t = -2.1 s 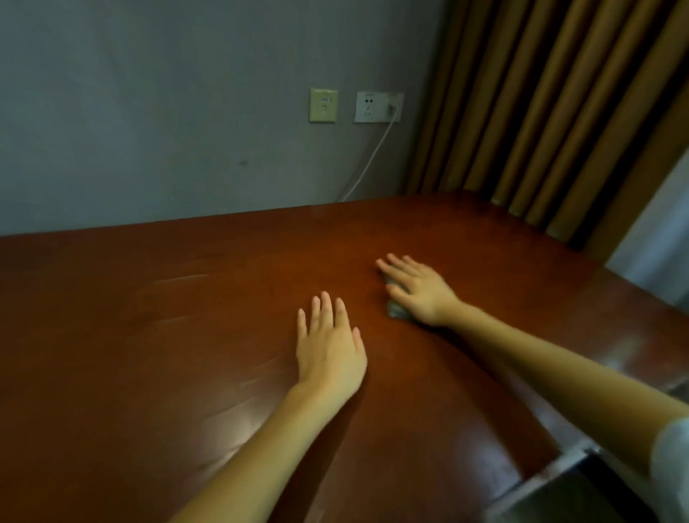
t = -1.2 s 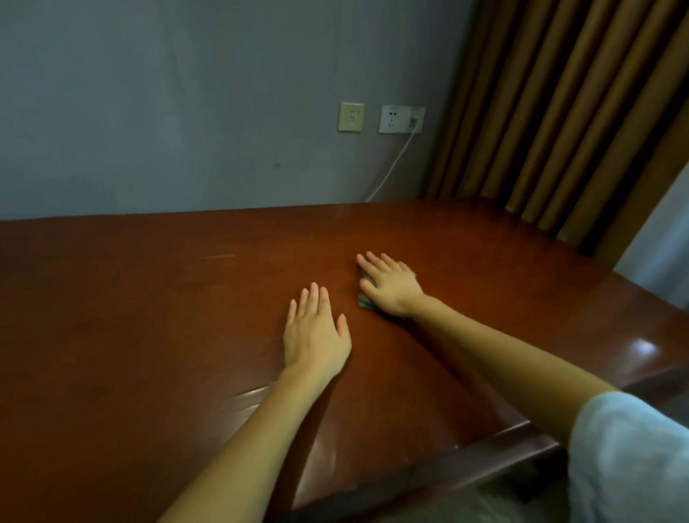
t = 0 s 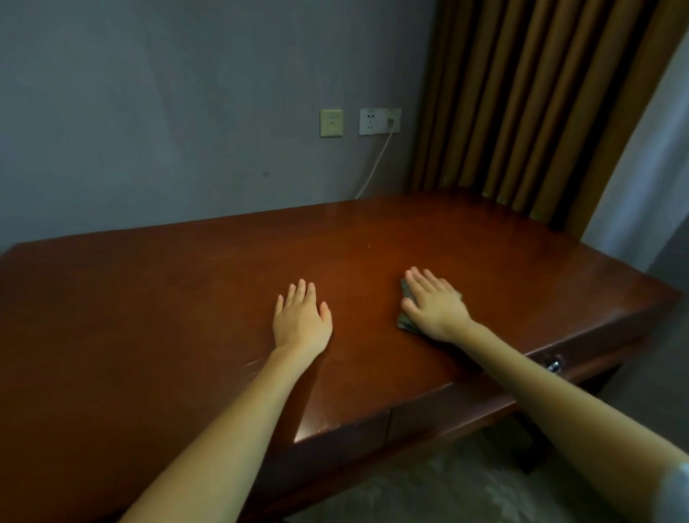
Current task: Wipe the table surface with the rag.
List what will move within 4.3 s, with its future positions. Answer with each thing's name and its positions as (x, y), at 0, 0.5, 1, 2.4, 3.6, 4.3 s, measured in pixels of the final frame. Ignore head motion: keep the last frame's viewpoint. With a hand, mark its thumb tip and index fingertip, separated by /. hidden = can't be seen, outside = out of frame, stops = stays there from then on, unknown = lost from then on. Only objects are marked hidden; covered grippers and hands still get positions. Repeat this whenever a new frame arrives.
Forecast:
grey-green rag: (412, 310) (459, 314) (457, 280) (572, 407) (416, 291) (417, 288)
left hand: (323, 298)/(309, 276) (352, 276)/(341, 258) (386, 257)/(403, 251) (346, 274)/(346, 259) (366, 262)/(359, 245) (367, 262)/(359, 244)
right hand: (400, 294)/(407, 267) (452, 300)/(445, 272) (448, 265)/(451, 244) (543, 384)/(517, 373) (406, 283)/(401, 265) (414, 278)/(415, 256)

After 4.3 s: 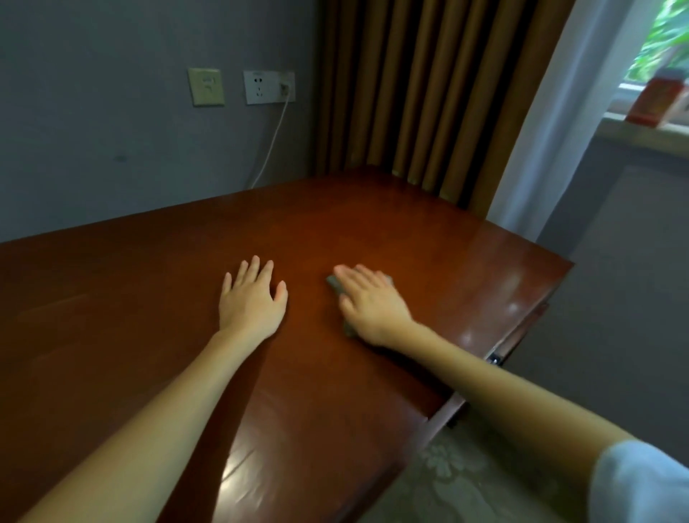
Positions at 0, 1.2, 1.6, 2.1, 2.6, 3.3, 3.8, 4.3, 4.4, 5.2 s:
grey-green rag: (347, 302) (313, 304) (348, 306) (333, 255) (259, 251) (241, 236) (250, 239) (279, 201) (276, 214) (287, 219)
left hand: (281, 276)/(268, 253) (280, 276)/(267, 253) (282, 276)/(268, 250) (232, 259)/(211, 235) (212, 230)/(187, 214) (211, 230)/(187, 214) (218, 229)/(205, 207) (216, 217)/(206, 199) (216, 217)/(206, 199) (242, 214)/(223, 199)
right hand: (341, 291)/(339, 262) (304, 292)/(300, 264) (336, 304)/(333, 269) (323, 246)/(322, 224) (250, 245)/(240, 222) (234, 228)/(227, 209) (241, 232)/(234, 210) (275, 197)/(273, 182) (271, 208)/(266, 190) (285, 211)/(276, 195)

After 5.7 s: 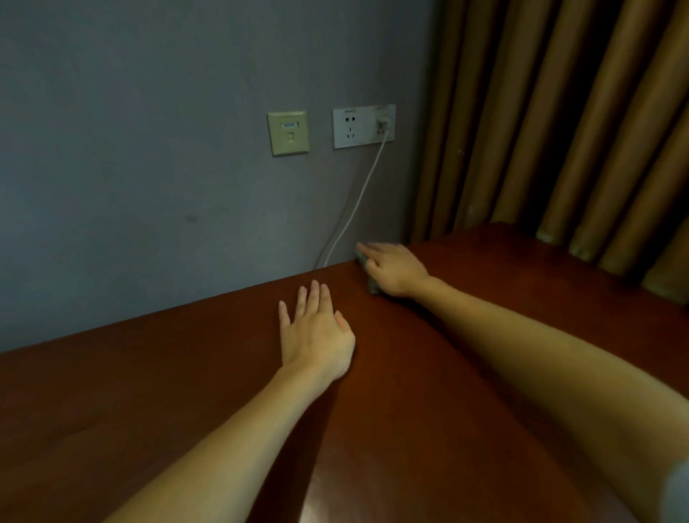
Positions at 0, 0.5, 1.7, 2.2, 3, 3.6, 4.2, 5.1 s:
grey-green rag: (370, 272) (358, 307) (430, 356) (590, 377) outside outside outside (668, 321)
left hand: (337, 306)/(321, 276) (337, 306)/(322, 275) (339, 309)/(323, 281) (397, 392)/(353, 347) (519, 480)/(487, 406) (513, 472)/(482, 399) (507, 448)/(481, 379) (408, 333)/(381, 296)
right hand: (365, 258)/(360, 243) (353, 292)/(341, 269) (427, 347)/(414, 302) (589, 366)/(576, 324) outside outside outside (678, 317)/outside

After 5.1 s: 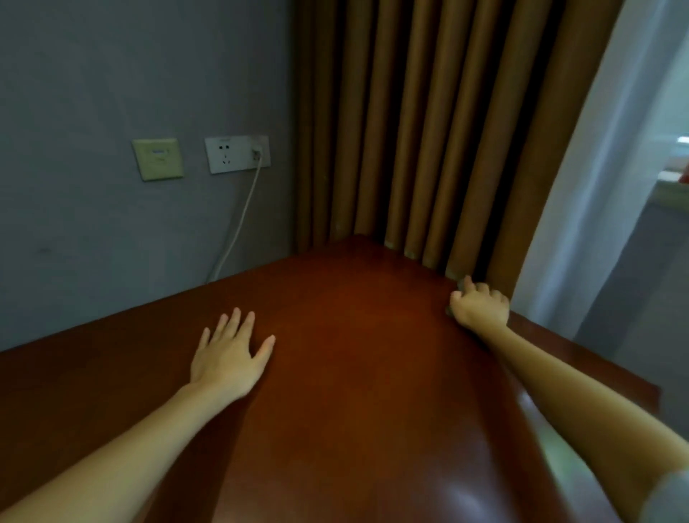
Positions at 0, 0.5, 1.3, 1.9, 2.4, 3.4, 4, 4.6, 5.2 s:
grey-green rag: (456, 297) (385, 304) (370, 261) (271, 298) (289, 269) (221, 352) (571, 401) outside outside
left hand: (272, 332)/(251, 305) (243, 302)/(226, 282) (244, 299)/(227, 275) (243, 300)/(227, 276) (242, 299)/(220, 272) (200, 334)/(189, 309) (241, 420)/(203, 384) outside outside/(266, 451)
right hand: (458, 293)/(468, 277) (377, 299)/(370, 278) (365, 253)/(366, 242) (266, 292)/(252, 273) (281, 256)/(279, 245) (213, 347)/(203, 319) (577, 403)/(546, 359) outside outside

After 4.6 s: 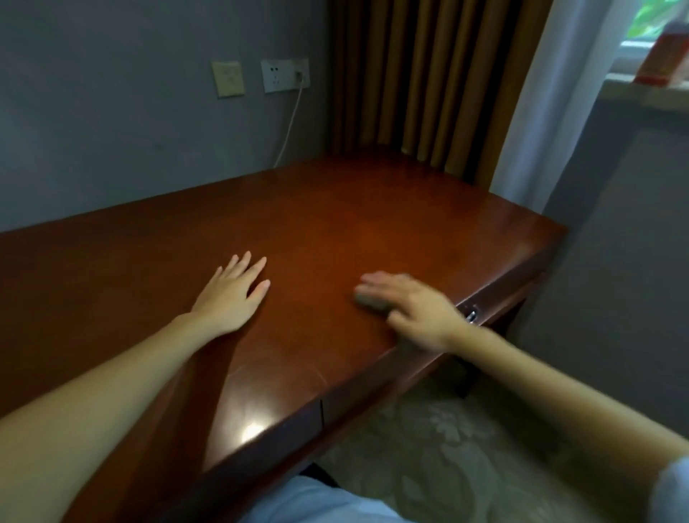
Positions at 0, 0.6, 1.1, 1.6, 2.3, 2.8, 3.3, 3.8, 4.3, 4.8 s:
grey-green rag: (382, 307) (430, 268) (514, 235) (511, 216) (419, 335) (458, 199) (364, 369) (463, 198) (399, 186) (320, 303)
left hand: (267, 278)/(265, 254) (321, 257)/(315, 232) (331, 242)/(324, 219) (330, 243)/(324, 220) (329, 243)/(323, 221) (323, 238)/(318, 216) (304, 243)/(302, 224) (299, 223)/(285, 203) (294, 219)/(274, 201) (281, 259)/(272, 237)
right hand: (390, 314)/(358, 283) (426, 257)/(399, 245) (518, 236)/(504, 222) (513, 204)/(489, 195) (416, 304)/(390, 321) (461, 201)/(455, 186) (374, 353)/(346, 372) (460, 201)/(466, 192) (402, 182)/(391, 173) (338, 312)/(296, 293)

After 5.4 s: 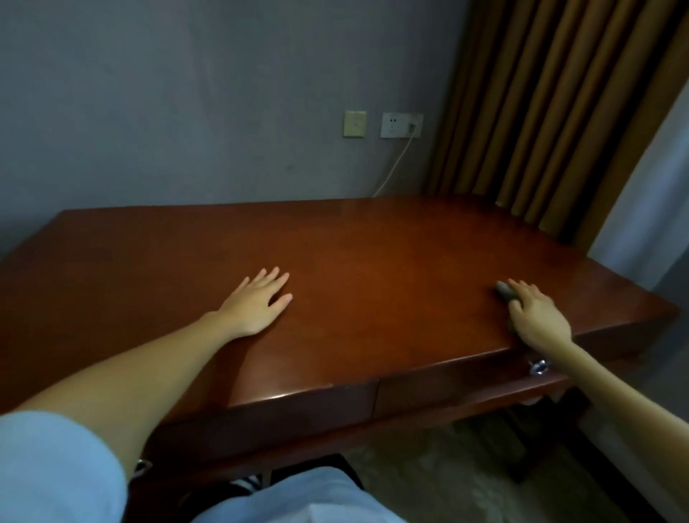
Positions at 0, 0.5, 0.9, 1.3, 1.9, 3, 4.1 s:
grey-green rag: (508, 297) (191, 379) (164, 327) (356, 248) (3, 497) outside outside
left hand: (289, 294)/(288, 271) (174, 324)/(170, 294) (55, 337)/(45, 306) (159, 297)/(153, 273) outside outside outside
right hand: (514, 298)/(511, 278) (176, 410)/(176, 382) (162, 320)/(148, 301) (354, 243)/(358, 235) (18, 488)/outside outside outside

